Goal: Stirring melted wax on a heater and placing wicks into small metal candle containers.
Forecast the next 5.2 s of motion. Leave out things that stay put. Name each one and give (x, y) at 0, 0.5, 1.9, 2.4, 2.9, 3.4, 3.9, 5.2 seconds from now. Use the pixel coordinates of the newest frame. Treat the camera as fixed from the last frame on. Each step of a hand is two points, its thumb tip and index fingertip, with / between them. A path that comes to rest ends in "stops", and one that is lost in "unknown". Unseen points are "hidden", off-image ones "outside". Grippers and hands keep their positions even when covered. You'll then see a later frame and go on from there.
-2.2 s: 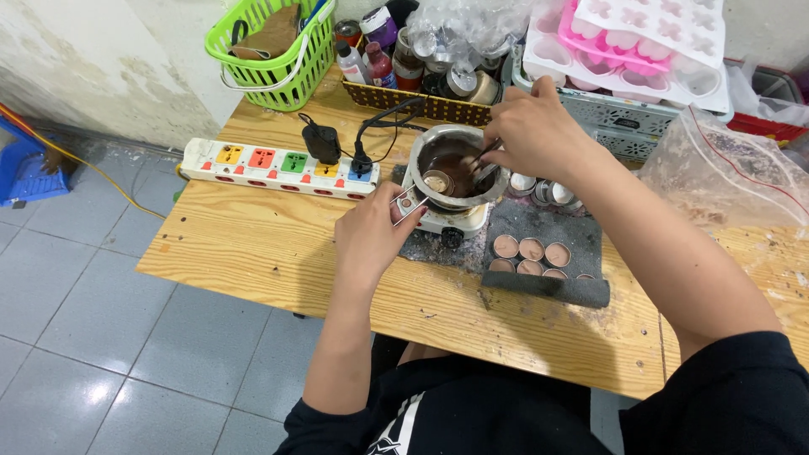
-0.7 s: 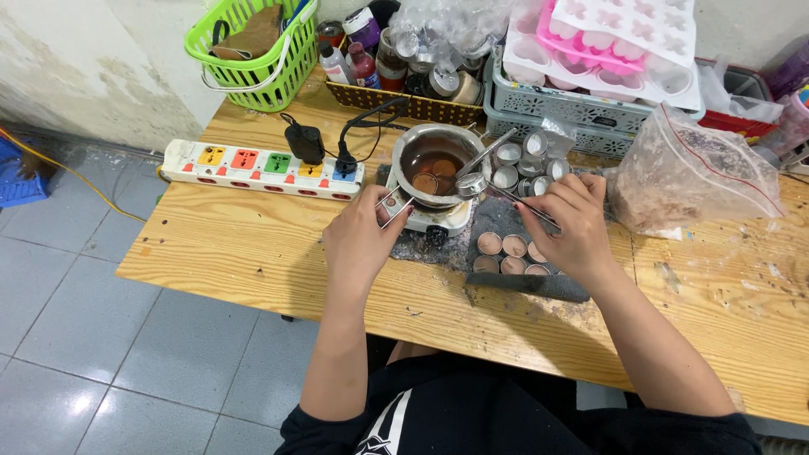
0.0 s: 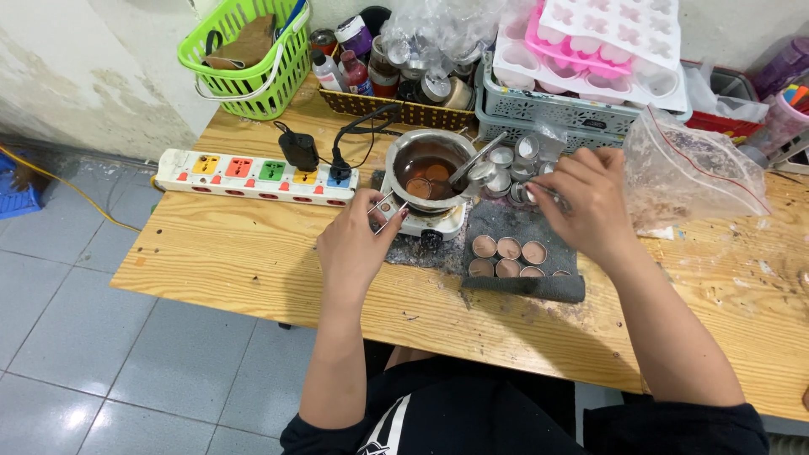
metal tweezers: (528, 188) (530, 184) (461, 180) (445, 183) (457, 174) (454, 154) (456, 173) (499, 213)
small aluminium tealight cup: (418, 188) (418, 188) (418, 188) (411, 185) (412, 182) (420, 188) (420, 178) (457, 191)
left hand: (402, 215)/(377, 202) (385, 205)/(362, 191) (365, 207)/(378, 200) stops
right hand: (532, 187)/(541, 186) (536, 191)/(545, 189) (460, 186)/(468, 176) (446, 189)/(453, 188) (456, 177)/(462, 175) (455, 159)/(463, 153) (455, 179)/(465, 171) (500, 219)/(507, 216)

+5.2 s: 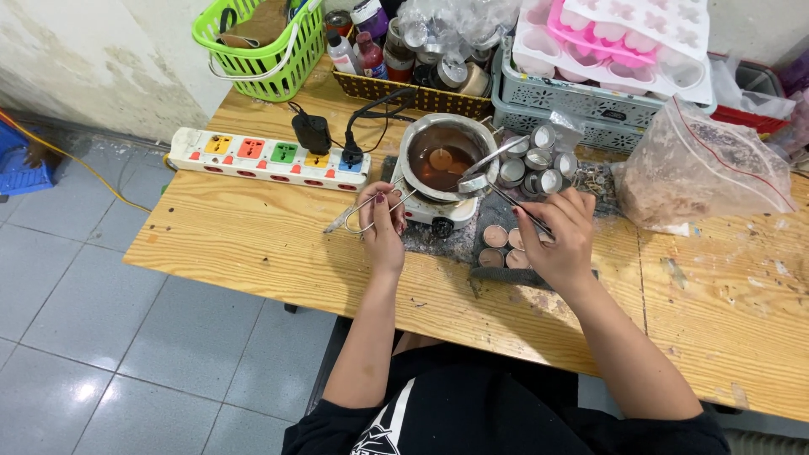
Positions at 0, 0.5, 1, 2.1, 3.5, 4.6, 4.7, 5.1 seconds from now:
metal tweezers: (516, 206) (521, 199) (542, 193) (588, 138) (530, 198) (596, 135) (607, 141) (576, 232)
small aluminium tealight cup: (473, 182) (477, 174) (483, 171) (504, 190) (476, 175) (540, 154) stops
right hand: (516, 212)/(524, 209) (526, 204)/(529, 200) (537, 189)/(542, 184) (580, 146)/(591, 142) (525, 201)/(528, 198) (588, 145)/(605, 144) (598, 149)/(615, 151) (587, 237)/(592, 225)

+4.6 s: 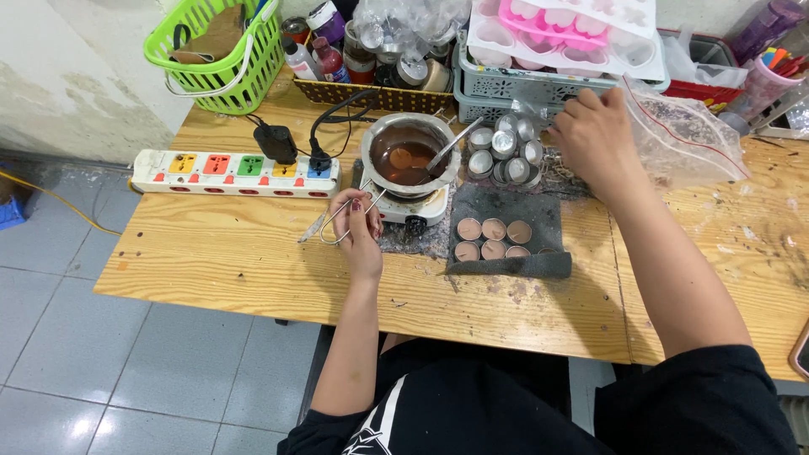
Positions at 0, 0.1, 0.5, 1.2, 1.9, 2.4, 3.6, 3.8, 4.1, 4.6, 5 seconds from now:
metal spoon: (451, 144) (451, 144) (451, 144) (430, 145) (430, 148) (430, 146) (431, 133) (422, 120) (421, 114) (439, 117) (439, 139)
metal tweezers: (546, 124) (556, 128) (541, 220) (525, 222) (484, 227) stops
left hand: (356, 201)/(363, 196) (357, 201)/(363, 197) (354, 204)/(360, 195) (355, 207)/(363, 198) (353, 200)/(361, 192) (337, 172)/(357, 172) (315, 137)/(322, 136) (314, 136)/(323, 136) (316, 136)/(323, 135) (317, 137)/(323, 137) (319, 143)/(323, 140)
right hand: (550, 133)/(566, 131) (559, 137)/(576, 137) (559, 223)/(563, 212) (458, 131)/(446, 130) (445, 141)/(441, 138) (443, 143)/(440, 136) (460, 133)/(444, 127) (466, 130)/(437, 122) (451, 120)/(438, 113) (474, 114)/(459, 108) (467, 139)/(457, 133)

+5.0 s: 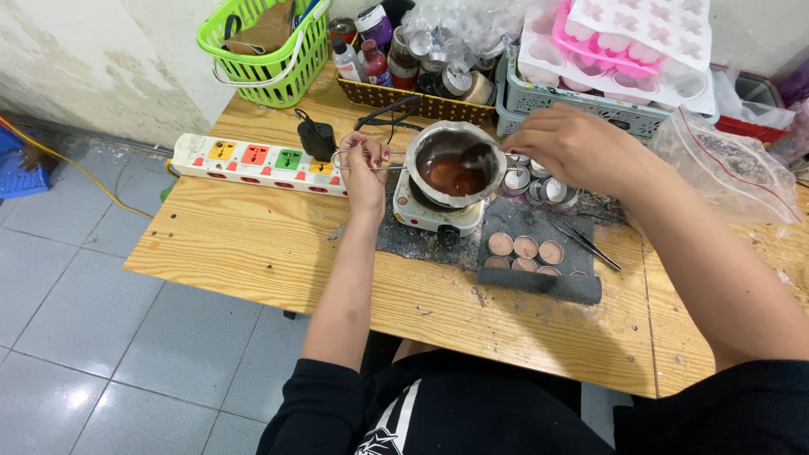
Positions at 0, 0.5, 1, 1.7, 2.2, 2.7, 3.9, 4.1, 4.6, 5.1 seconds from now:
metal spoon: (488, 149) (491, 157) (488, 123) (491, 145) (485, 169) (440, 143) (443, 165) (431, 160) (485, 139) (477, 153)
left hand: (359, 141)/(364, 139) (358, 147)/(362, 143) (356, 147)/(362, 146) (358, 149)/(361, 146) (357, 149)/(363, 147) (358, 147)/(360, 142) (358, 150)/(361, 145) (359, 151)/(363, 146) (388, 213)/(396, 194) (447, 218)/(478, 215)
right hand: (518, 153)/(507, 145) (511, 160)/(504, 151) (525, 137)/(509, 124) (521, 151)/(512, 145) (503, 164)/(503, 159) (453, 128)/(450, 122) (453, 150)/(444, 148) (449, 154)/(431, 149) (503, 133)/(497, 125) (492, 138)/(486, 133)

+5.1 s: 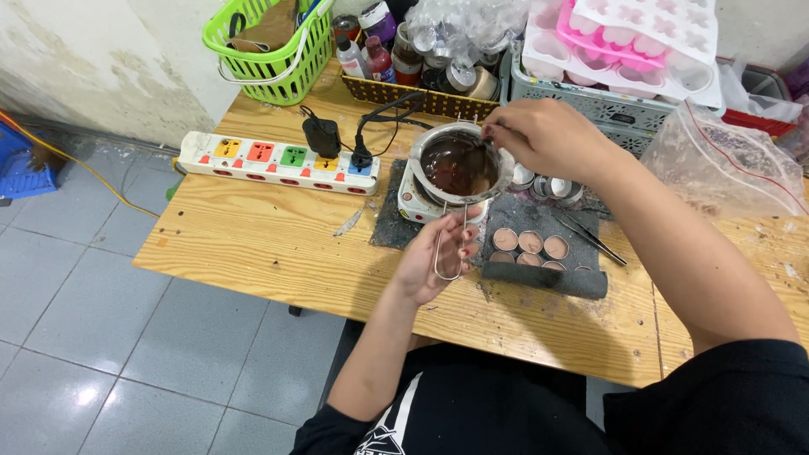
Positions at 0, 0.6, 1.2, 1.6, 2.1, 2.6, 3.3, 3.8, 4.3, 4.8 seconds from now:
metal spoon: (479, 149) (476, 141) (490, 151) (488, 155) (494, 162) (485, 150) (532, 142) (539, 143) (537, 157) (534, 131)
left hand: (449, 215)/(480, 212) (431, 197)/(453, 213) (451, 204)/(478, 216) (463, 208)/(494, 211) (471, 204)/(500, 210) (451, 203)/(480, 211) (430, 194)/(452, 208) (432, 196)/(454, 209) (439, 197)/(463, 208) (439, 199)/(463, 211)
right hand: (494, 134)/(488, 129) (523, 144)/(482, 138) (515, 150)/(502, 145) (515, 155)/(503, 146) (525, 156)/(511, 148) (516, 148)/(497, 144) (586, 151)/(572, 146) (588, 166)/(574, 156) (581, 184)/(567, 172) (582, 150)/(568, 141)

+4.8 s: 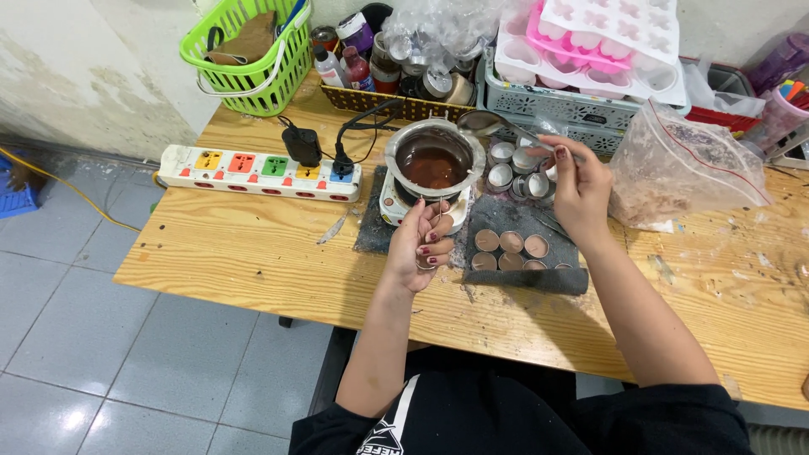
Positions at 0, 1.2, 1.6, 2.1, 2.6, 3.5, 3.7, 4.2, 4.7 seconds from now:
metal spoon: (511, 130) (505, 164) (514, 160) (500, 181) (512, 143) (483, 188) (493, 156) (485, 163) (483, 155)
left hand: (421, 201)/(445, 211) (437, 202)/(464, 208) (443, 205)/(471, 210) (457, 203)/(489, 208) (452, 207)/(483, 210) (451, 206)/(478, 204) (449, 206)/(477, 205) (446, 205)/(476, 205) (439, 209)/(468, 213)
right hand: (557, 147)/(543, 139) (547, 190)/(534, 181) (554, 188)/(545, 174) (530, 213)/(523, 199) (555, 161)/(543, 150) (514, 214)/(506, 205) (535, 187)/(523, 173) (522, 197)/(510, 179) (518, 176)/(502, 156)

